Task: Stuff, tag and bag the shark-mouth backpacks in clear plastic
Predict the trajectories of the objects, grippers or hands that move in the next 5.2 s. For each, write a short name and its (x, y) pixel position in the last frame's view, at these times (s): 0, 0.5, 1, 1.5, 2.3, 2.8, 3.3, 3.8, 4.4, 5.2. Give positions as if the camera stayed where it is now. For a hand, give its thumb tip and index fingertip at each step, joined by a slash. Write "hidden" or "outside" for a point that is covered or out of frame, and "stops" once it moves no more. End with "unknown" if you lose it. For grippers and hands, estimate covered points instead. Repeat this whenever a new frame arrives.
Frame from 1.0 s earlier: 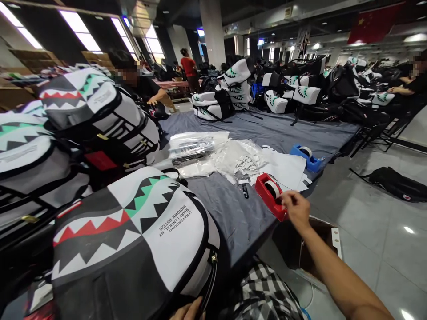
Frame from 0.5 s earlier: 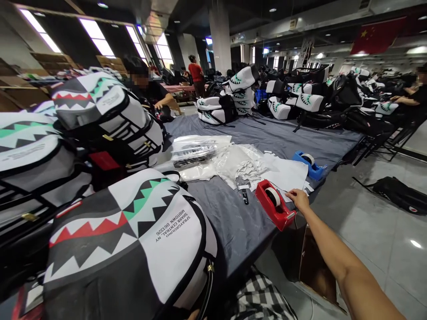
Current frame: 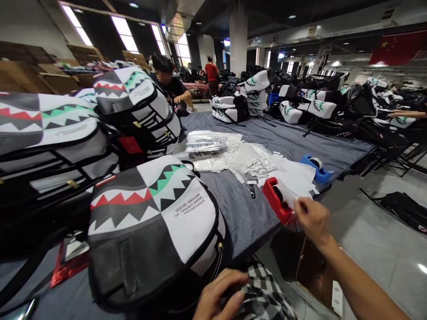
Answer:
shark-mouth backpack: (155, 227) (155, 227) (155, 227) (155, 227) (155, 227) (155, 227) (155, 227) (155, 227) (162, 232) (134, 230)
translucent white wrapping sheet: hidden (223, 304) outside outside (209, 303) (213, 268) (213, 270) (207, 285) (206, 286) (145, 278)
left hand: (248, 294)/(253, 267) (227, 308)/(234, 306) outside (146, 313)/(150, 317) (187, 306)/(191, 305) (192, 303)/(200, 288) (194, 301)/(202, 290) (189, 308)/(191, 304) (191, 308)/(189, 307) (111, 298)/outside
right hand: (292, 203)/(293, 208) (226, 313)/(209, 287) (197, 313)/(207, 301) (192, 295)/(202, 301) (232, 267)/(239, 266) (212, 238)/(223, 233) (223, 254)/(214, 251) (221, 256)/(215, 262) (216, 273)/(219, 262) (170, 237)/(194, 226)

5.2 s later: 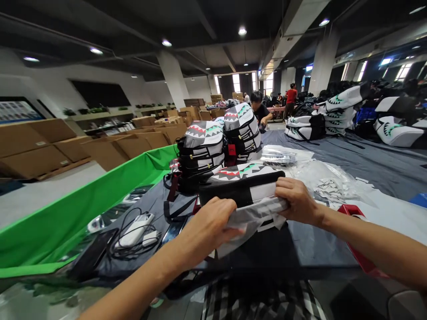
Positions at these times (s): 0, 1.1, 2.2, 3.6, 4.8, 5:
shark-mouth backpack: (244, 196) (239, 205) (246, 207) (248, 211) (247, 206) (250, 206)
translucent white wrapping sheet: (254, 220) (252, 252) (257, 262) (263, 275) (275, 265) (271, 266)
right hand: (268, 204)/(280, 206) (273, 240)/(272, 246) (272, 243)/(274, 249) (283, 266)/(284, 271) (282, 258)/(279, 250) (268, 279)/(265, 257)

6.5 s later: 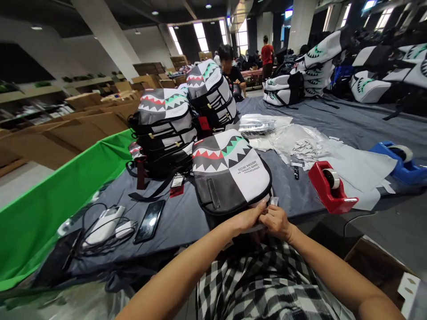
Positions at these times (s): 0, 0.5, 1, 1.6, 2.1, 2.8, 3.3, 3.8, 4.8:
shark-mouth backpack: (232, 176) (228, 169) (227, 168) (226, 168) (231, 171) stops
translucent white wrapping sheet: (264, 213) (262, 197) (262, 196) (260, 198) (261, 201) (262, 198) (261, 199) (261, 199) (248, 220)
left hand: (267, 200)/(269, 230) (261, 208)/(258, 214) (257, 208)/(256, 205) (261, 213)/(256, 209) (263, 218)/(257, 211) (256, 209)/(262, 208) (257, 208)/(257, 201) (245, 222)/(255, 213) (239, 215)/(246, 215)
right hand: (261, 222)/(257, 223) (312, 217)/(308, 207) (350, 195)/(344, 199) (334, 211)/(333, 221) (262, 210)/(262, 216) (252, 209)/(253, 210) (261, 216)/(259, 213) (273, 214)/(270, 209) (246, 214)/(247, 215)

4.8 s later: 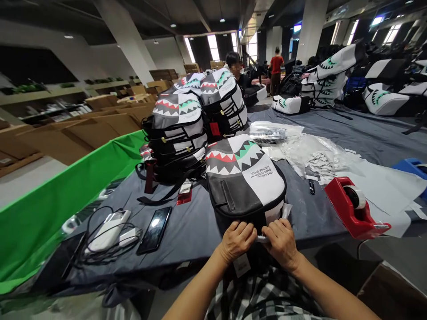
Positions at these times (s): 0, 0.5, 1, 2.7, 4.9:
shark-mouth backpack: (246, 180) (245, 182) (243, 183) (239, 212) (229, 183)
translucent white wrapping sheet: (262, 238) (266, 233) (265, 234) (262, 298) hidden
left hand: (251, 230)/(258, 231) (248, 233)/(249, 233) (250, 227)/(246, 233) (202, 280)/(207, 262) (168, 180)/(174, 187)
right hand: (261, 232)/(261, 232) (287, 231)/(282, 223) (275, 212)/(282, 212) (263, 255)/(265, 254) (187, 182)/(192, 187)

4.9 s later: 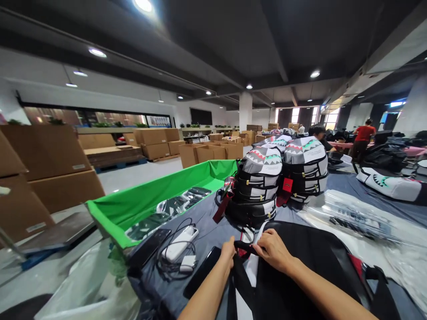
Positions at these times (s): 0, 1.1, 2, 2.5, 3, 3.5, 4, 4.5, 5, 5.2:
shark-mouth backpack: (300, 276) (318, 303) (318, 300) (316, 317) outside (310, 314) (304, 296) outside outside (314, 319)
left hand: (237, 225)/(239, 237) (288, 209)/(278, 215) (370, 280)/(373, 274) (355, 271)/(359, 276) outside/(422, 273) outside (291, 232)/(284, 220) (287, 264)/(287, 247) (292, 245)/(285, 239) (310, 257)/(297, 238)
right hand: (255, 242)/(257, 250) (300, 290)/(286, 272) (381, 273)/(388, 275) outside outside (326, 241)/(331, 236) (315, 244)/(315, 230) (331, 280)/(323, 261) (312, 258)/(313, 248) (308, 250)/(313, 244)

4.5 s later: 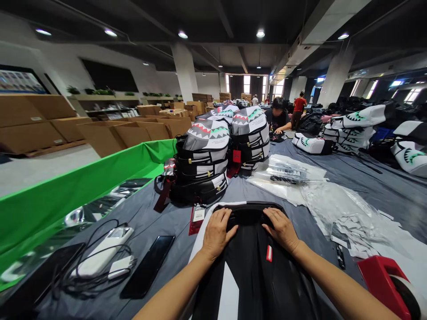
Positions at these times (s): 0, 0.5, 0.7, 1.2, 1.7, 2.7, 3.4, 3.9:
shark-mouth backpack: (250, 262) (248, 260) (256, 252) (255, 248) (253, 245) (254, 249) (247, 245) (249, 248)
left hand: (234, 225)/(233, 211) (240, 207)/(235, 205) (252, 212)/(244, 201) (256, 224)/(252, 209) (261, 226)/(257, 211) (259, 216)/(256, 206) (263, 297)/(253, 298) (255, 272)/(257, 264)
right hand: (266, 223)/(261, 212) (256, 212)/(257, 204) (253, 207)/(257, 201) (271, 202)/(265, 193) (273, 208)/(269, 200) (234, 199)/(234, 190) (239, 240)/(242, 240) (239, 318)/(244, 311)

